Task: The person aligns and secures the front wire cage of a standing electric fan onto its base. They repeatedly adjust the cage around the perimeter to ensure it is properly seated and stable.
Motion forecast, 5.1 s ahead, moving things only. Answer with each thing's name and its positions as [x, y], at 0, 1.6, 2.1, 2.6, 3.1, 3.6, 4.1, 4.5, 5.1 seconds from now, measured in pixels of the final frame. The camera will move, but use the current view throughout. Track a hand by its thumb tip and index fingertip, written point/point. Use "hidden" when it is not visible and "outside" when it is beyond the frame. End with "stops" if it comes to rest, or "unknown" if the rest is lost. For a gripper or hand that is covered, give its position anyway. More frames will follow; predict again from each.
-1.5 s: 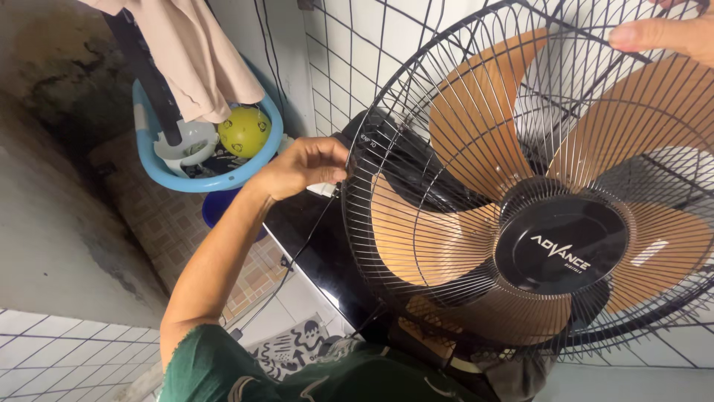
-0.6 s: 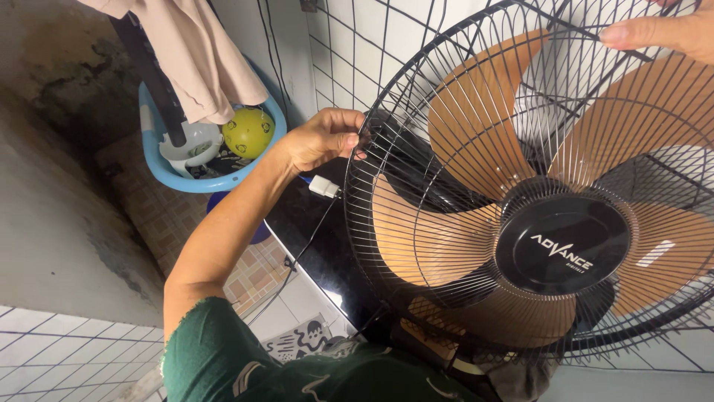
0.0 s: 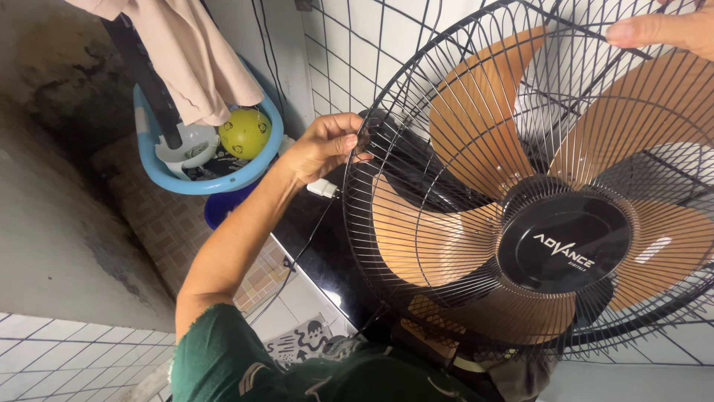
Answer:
black front wire fan cage: [550, 218] [559, 217] [561, 218] [555, 223] [545, 222] [539, 228] [544, 225] [539, 225] [534, 222]
left hand: [355, 140]/[366, 135] [351, 185]/[356, 172] [347, 186]/[352, 173] [349, 188]/[356, 174] [346, 190]/[352, 177] [346, 195]/[351, 180] [353, 196]/[356, 176] [347, 195]/[354, 181] [348, 188]/[353, 181]

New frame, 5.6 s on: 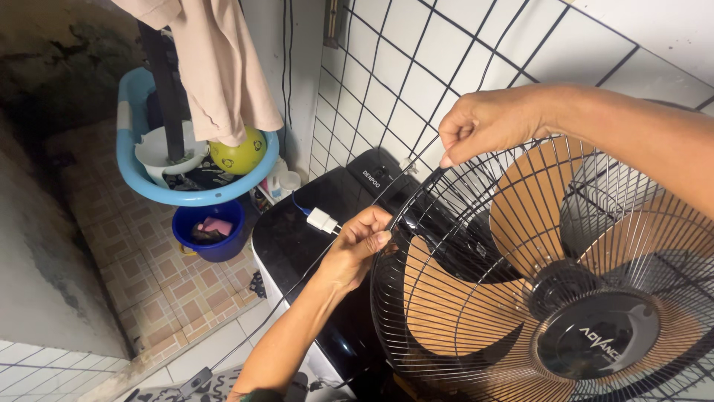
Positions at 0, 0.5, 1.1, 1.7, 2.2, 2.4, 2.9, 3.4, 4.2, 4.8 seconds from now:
left hand: [387, 235]/[391, 229] [393, 225]/[394, 229] [401, 226]/[396, 230] [402, 228]/[399, 227] [401, 224]/[398, 226] [401, 227]/[399, 226] [401, 229]/[396, 227] [400, 224]/[398, 224] [408, 211]/[391, 223] [405, 214]/[394, 226]
right hand: [445, 169]/[470, 163] [442, 179]/[451, 177] [442, 184]/[454, 182] [444, 173]/[450, 176] [439, 171]/[451, 174] [448, 169]/[444, 174] [451, 172]/[448, 167] [449, 161]/[451, 159] [457, 171]/[470, 163] [455, 169]/[472, 163]

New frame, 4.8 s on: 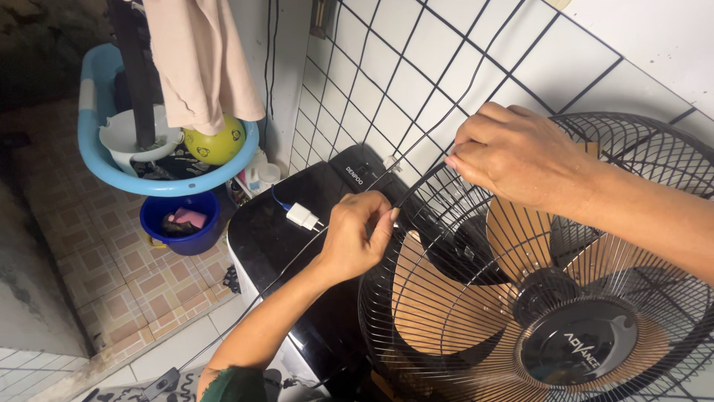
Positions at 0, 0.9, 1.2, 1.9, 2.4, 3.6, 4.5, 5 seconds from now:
left hand: [396, 210]/[383, 222] [384, 236]/[394, 224] [385, 235]/[393, 225] [445, 145]/[446, 152] [476, 138]/[466, 151] [473, 138]/[464, 151] [548, 126]/[529, 129] [551, 131]/[533, 133]
right hand: [450, 166]/[466, 160] [463, 163]/[474, 159] [463, 157]/[469, 151] [526, 116]/[517, 118] [526, 120]/[519, 123] [583, 113]/[571, 114] [581, 112]/[573, 130] [584, 114]/[565, 127]

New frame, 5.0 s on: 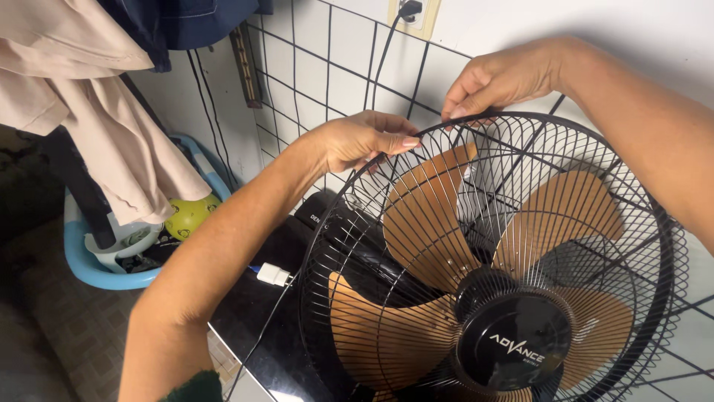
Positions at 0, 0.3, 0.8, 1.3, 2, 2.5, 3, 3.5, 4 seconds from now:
left hand: [418, 145]/[420, 146] [419, 147]/[419, 149] [420, 147]/[420, 150] [420, 141]/[418, 144] [404, 128]/[414, 138] [408, 152]/[416, 150] [407, 142]/[411, 141] stops
right hand: [455, 118]/[451, 131] [451, 121]/[449, 137] [445, 128]/[452, 141] [438, 124]/[448, 136] [441, 113]/[456, 131] [444, 125]/[456, 138] [433, 123]/[466, 132] [438, 129]/[445, 132] [430, 132]/[449, 131]

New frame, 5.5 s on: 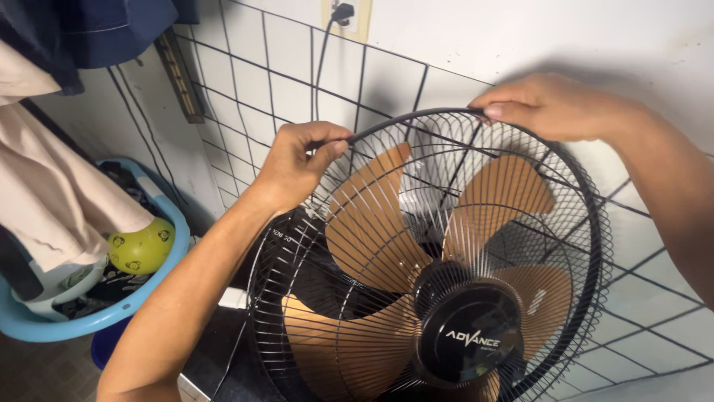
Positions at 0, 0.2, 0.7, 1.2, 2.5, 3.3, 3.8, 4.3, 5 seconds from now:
black front wire fan cage: [457, 301] [453, 298] [450, 294] [455, 290] [446, 284] [450, 297] [437, 305] [428, 303] [425, 297]
left hand: [345, 146]/[353, 141] [338, 144]/[345, 139] [329, 141]/[337, 136] [344, 138]/[350, 133] [330, 137]/[336, 137] [284, 174]/[286, 171] [244, 284]/[262, 276] [239, 282]/[254, 276] [242, 287]/[252, 278]
right hand: [488, 112]/[478, 110] [507, 117]/[495, 114] [492, 103]/[499, 117] [499, 99]/[510, 107] [513, 122]/[530, 136] [319, 140]/[345, 136] [308, 145]/[333, 143] [235, 230]/[264, 215] [251, 239]/[278, 220]

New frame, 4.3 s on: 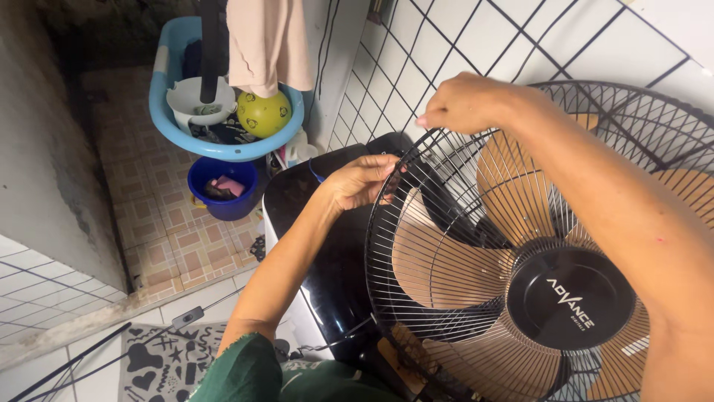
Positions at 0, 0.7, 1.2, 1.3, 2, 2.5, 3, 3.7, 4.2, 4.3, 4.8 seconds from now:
black front wire fan cage: [560, 276] [556, 271] [559, 267] [558, 266] [553, 262] [553, 259] [551, 258] [546, 248] [545, 245] [545, 243] [547, 250]
right hand: [421, 121]/[446, 124] [416, 140]/[444, 138] [411, 147]/[440, 137] [410, 147]/[438, 138] [407, 152]/[436, 139] [403, 148]/[440, 135] [407, 152]/[440, 132] [420, 146]/[436, 144] [415, 141]/[438, 139] [415, 141]/[440, 139] [431, 137]/[433, 143]

